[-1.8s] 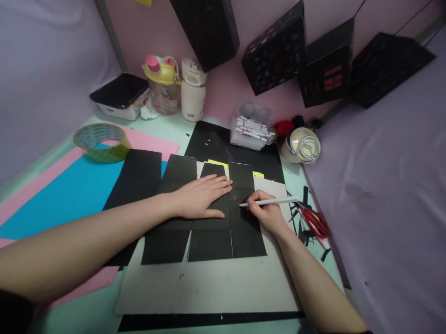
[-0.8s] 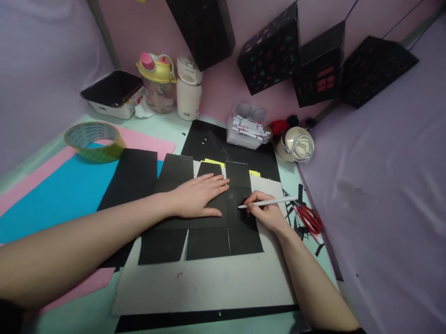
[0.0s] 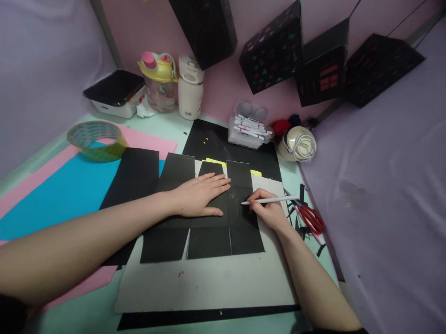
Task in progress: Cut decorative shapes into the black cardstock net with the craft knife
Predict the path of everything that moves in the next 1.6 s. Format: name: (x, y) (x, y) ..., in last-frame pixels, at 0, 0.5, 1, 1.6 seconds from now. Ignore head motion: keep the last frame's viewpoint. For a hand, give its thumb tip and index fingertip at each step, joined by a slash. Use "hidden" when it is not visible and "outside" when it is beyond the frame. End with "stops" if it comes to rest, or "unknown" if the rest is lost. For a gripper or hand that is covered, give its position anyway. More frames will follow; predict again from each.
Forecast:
white pencil: (270, 199) (270, 201) (285, 195) (275, 193)
right hand: (252, 203)/(251, 204) (252, 205)/(251, 207) (265, 190)/(265, 194) (266, 182)/(264, 176)

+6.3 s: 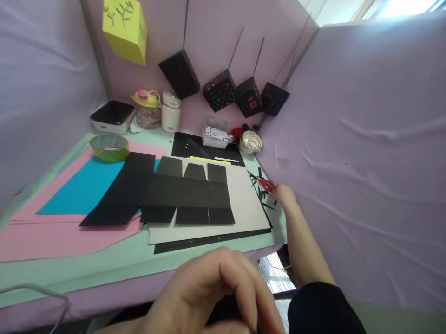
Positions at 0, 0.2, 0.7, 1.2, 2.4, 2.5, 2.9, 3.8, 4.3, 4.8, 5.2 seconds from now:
pink craft knife: (269, 192) (269, 193) (267, 193) (223, 192) (218, 194) (218, 194) (212, 196) (210, 203) (210, 202) (234, 186) (223, 168)
red-handled scissors: (263, 183) (263, 183) (263, 183) (263, 183) (263, 183) (263, 183) (256, 181) (202, 154) (198, 151) stops
thin black paper strip: hidden hidden (232, 193) (232, 193) (232, 193) (232, 193) (232, 193) (227, 189) (224, 187) (240, 179) (253, 172)
left hand: (262, 305)/(252, 318) (263, 268)/(267, 278) (248, 226)/(248, 228) (220, 180)/(225, 182) (219, 189)/(226, 192) (219, 189)/(226, 192) (210, 186)/(215, 185) (208, 190)/(214, 189) (208, 190)/(214, 188) (228, 173)/(236, 173) (222, 157)/(227, 155)
right hand: (272, 189)/(272, 190) (273, 195)/(273, 195) (272, 200)/(273, 207) (229, 204)/(231, 209) (215, 200)/(216, 206) (215, 200)/(216, 207) (254, 187)/(250, 186) (208, 161)/(212, 159) (235, 192)/(234, 192) (235, 190)/(232, 189) (250, 178)/(249, 171)

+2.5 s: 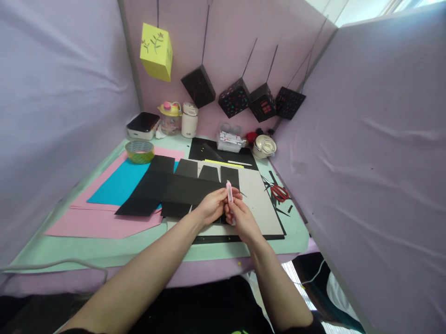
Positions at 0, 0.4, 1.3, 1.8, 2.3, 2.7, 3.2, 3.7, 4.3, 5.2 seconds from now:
black cardstock net: (184, 190) (184, 190) (184, 190) (184, 190) (184, 190) (184, 190) (186, 190) (184, 189) (183, 191) (183, 206)
pink craft knife: (230, 195) (224, 196) (222, 203) (222, 203) (246, 188) (236, 170) (261, 167) (254, 175) (247, 173) (256, 176)
red-handled scissors: (277, 191) (269, 185) (216, 157) (212, 154) stops
thin black paper strip: (244, 195) (244, 195) (239, 191) (236, 188) (252, 181) (265, 175) hidden hidden hidden hidden
left hand: (231, 190)/(237, 193) (222, 186)/(227, 186) (221, 191)/(226, 190) (221, 190)/(226, 189) (240, 175)/(248, 175) (235, 160)/(240, 158) (243, 173)/(241, 165) (230, 187)/(230, 173) (229, 187)/(231, 178) (232, 190)/(232, 178)
right hand: (226, 200)/(227, 207) (266, 190)/(263, 189) (222, 163)/(225, 162) (247, 195)/(246, 195) (247, 193)/(244, 192) (263, 181)/(262, 174) (259, 162)/(254, 162) (244, 173)/(242, 174) (238, 173)/(239, 174) (247, 172)/(248, 174)

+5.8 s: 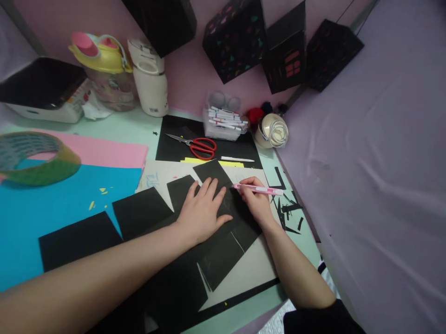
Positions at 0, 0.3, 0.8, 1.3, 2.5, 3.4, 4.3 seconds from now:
black cardstock net: (150, 252) (154, 235) (156, 198) stops
pink craft knife: (259, 189) (264, 204) (260, 201) (259, 206) (258, 217) stops
left hand: (231, 214)/(225, 188) (227, 213)/(229, 189) (223, 229)/(232, 199) stops
right hand: (242, 185)/(242, 185) (245, 197)/(247, 197) (243, 199)/(244, 202) (239, 204)/(240, 207) (238, 210)/(239, 213) (239, 213)/(241, 216) (239, 212)/(241, 217)

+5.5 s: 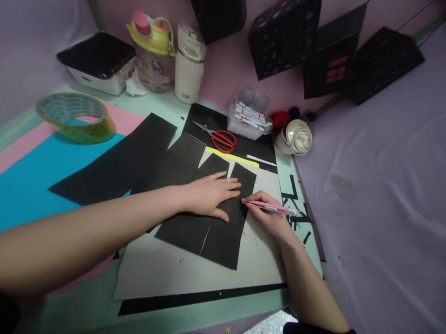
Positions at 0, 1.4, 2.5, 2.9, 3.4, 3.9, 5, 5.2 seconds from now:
pink craft knife: (268, 206) (264, 190) (262, 185) stops
right hand: (248, 203)/(247, 203) (253, 202)/(249, 199) (248, 197)/(247, 195) stops

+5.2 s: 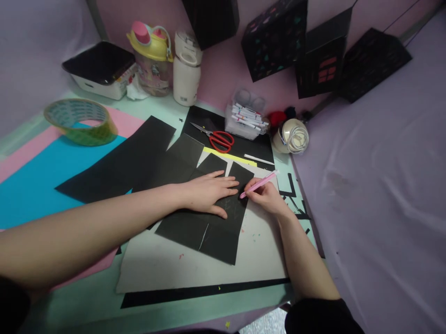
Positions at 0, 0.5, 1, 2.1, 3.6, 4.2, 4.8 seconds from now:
pink craft knife: (259, 184) (263, 191) (265, 195) (266, 203) (264, 214) stops
right hand: (244, 192)/(246, 192) (245, 194)/(243, 193) (246, 199)/(243, 199) (245, 201)/(245, 202) (246, 202)/(247, 208) stops

